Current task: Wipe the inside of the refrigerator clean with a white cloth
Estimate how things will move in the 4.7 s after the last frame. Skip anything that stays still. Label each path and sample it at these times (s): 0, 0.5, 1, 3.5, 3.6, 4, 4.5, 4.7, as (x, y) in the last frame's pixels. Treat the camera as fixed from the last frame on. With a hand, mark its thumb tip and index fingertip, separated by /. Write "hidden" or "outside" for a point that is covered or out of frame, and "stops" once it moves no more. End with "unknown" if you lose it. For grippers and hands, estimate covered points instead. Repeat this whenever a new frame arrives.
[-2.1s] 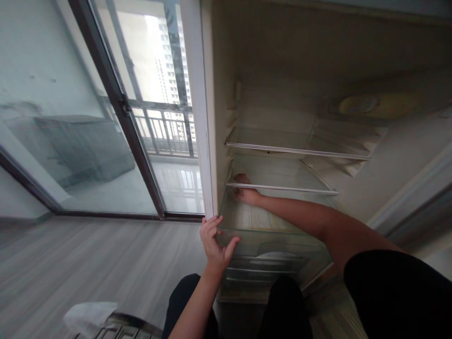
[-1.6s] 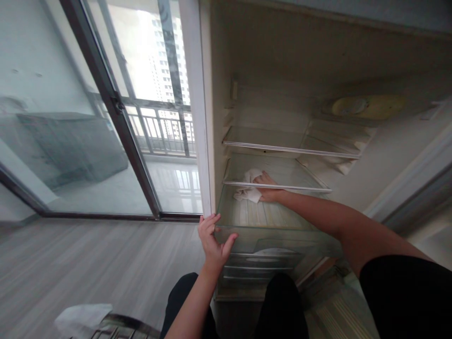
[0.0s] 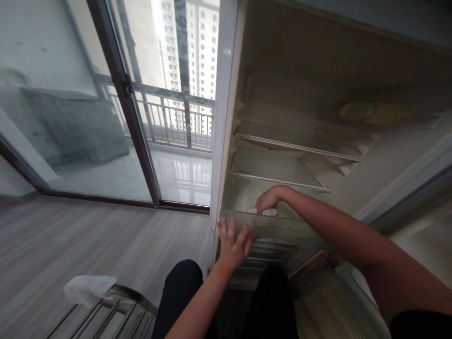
white cloth: (268, 211) (295, 241) (294, 258) hidden (258, 190) (253, 194) (282, 196) (293, 198)
clear plastic crisper drawer: (274, 221) (285, 203) (286, 193) (282, 196) stops
left hand: (249, 234)/(248, 224) (273, 233)/(268, 210) (272, 213)/(266, 193) (225, 214)/(209, 201) stops
right hand: (260, 216)/(262, 218) (303, 251)/(297, 244) (299, 263)/(291, 258) unknown

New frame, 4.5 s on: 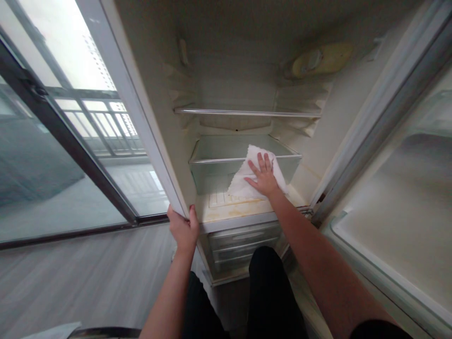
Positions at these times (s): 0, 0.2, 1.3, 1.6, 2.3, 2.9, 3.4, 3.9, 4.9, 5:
white cloth: (257, 174) (268, 173) (212, 195) (223, 211) (220, 218) (224, 221) (250, 211) (278, 208) stops
right hand: (247, 177)/(249, 162) (268, 165)/(280, 154) (229, 182)/(216, 174) (252, 194)/(234, 188) (207, 211)/(206, 206) (201, 217)/(201, 204) (244, 207)/(245, 196) (277, 203)/(281, 195) (272, 197)/(283, 190) (266, 197)/(280, 190)

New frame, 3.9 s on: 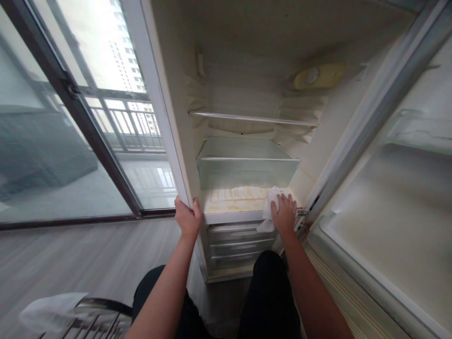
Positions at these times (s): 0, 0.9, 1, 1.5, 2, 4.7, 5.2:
white cloth: (274, 208) (275, 209) (274, 209) (262, 216) (260, 250) hidden hidden
left hand: (196, 200)/(180, 194) (196, 200)/(180, 194) (196, 200)/(181, 195) (197, 205)/(182, 197) (261, 266)/(260, 255) (344, 253)/(341, 251) (362, 271)/(349, 257)
right hand: (273, 202)/(278, 196) (269, 197)/(280, 192) (263, 196)/(278, 192) (258, 198)/(261, 191) (267, 252)/(257, 248) unknown

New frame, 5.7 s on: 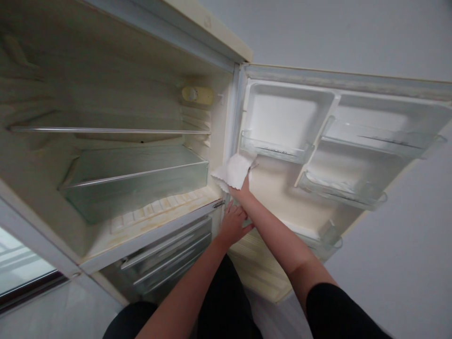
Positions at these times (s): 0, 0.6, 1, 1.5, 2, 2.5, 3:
white cloth: (235, 171) (271, 183) (274, 193) (251, 189) (267, 197) (249, 198) hidden
right hand: (221, 182)/(233, 185) (262, 184)/(268, 168) (265, 199)/(258, 181) (246, 199)/(239, 184) (268, 206)/(263, 194) (248, 204)/(241, 198) unknown

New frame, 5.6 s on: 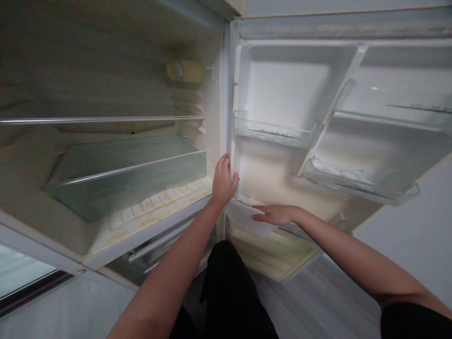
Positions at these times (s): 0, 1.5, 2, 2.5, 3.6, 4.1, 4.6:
white cloth: (249, 217) (240, 206) (270, 215) (303, 225) (341, 196) (333, 194) (293, 206)
right hand: (252, 217)/(245, 212) (245, 213)/(234, 209) unknown

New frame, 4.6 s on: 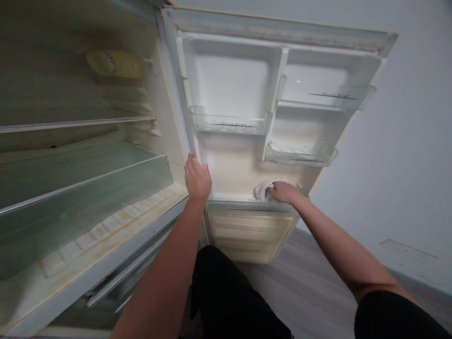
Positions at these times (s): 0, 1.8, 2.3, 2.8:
white cloth: (264, 191) (230, 193) stops
left hand: (207, 166)/(195, 156) (261, 313)/(265, 320) (263, 295)/(272, 284) (274, 307)/(279, 314)
right hand: (268, 188)/(271, 191) (231, 194)/(229, 196) stops

